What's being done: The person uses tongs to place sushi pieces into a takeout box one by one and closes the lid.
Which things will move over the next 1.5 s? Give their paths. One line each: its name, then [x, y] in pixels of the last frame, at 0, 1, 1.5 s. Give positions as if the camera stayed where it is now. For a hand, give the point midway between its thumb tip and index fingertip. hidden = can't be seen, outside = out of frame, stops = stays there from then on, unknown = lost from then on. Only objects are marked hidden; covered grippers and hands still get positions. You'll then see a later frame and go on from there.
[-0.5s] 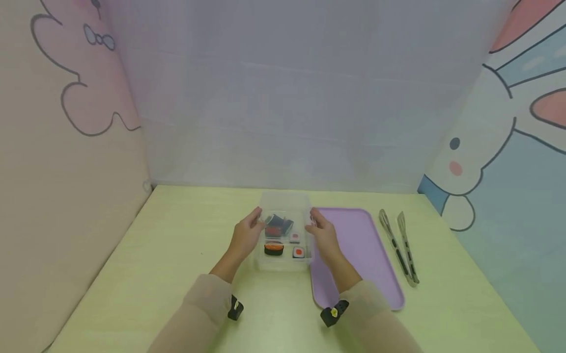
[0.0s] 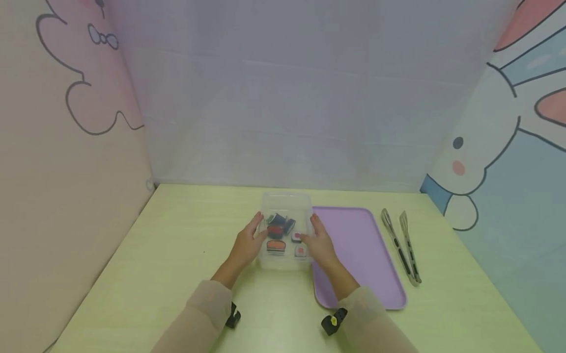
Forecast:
right hand: [305, 225] [303, 221] [306, 211]

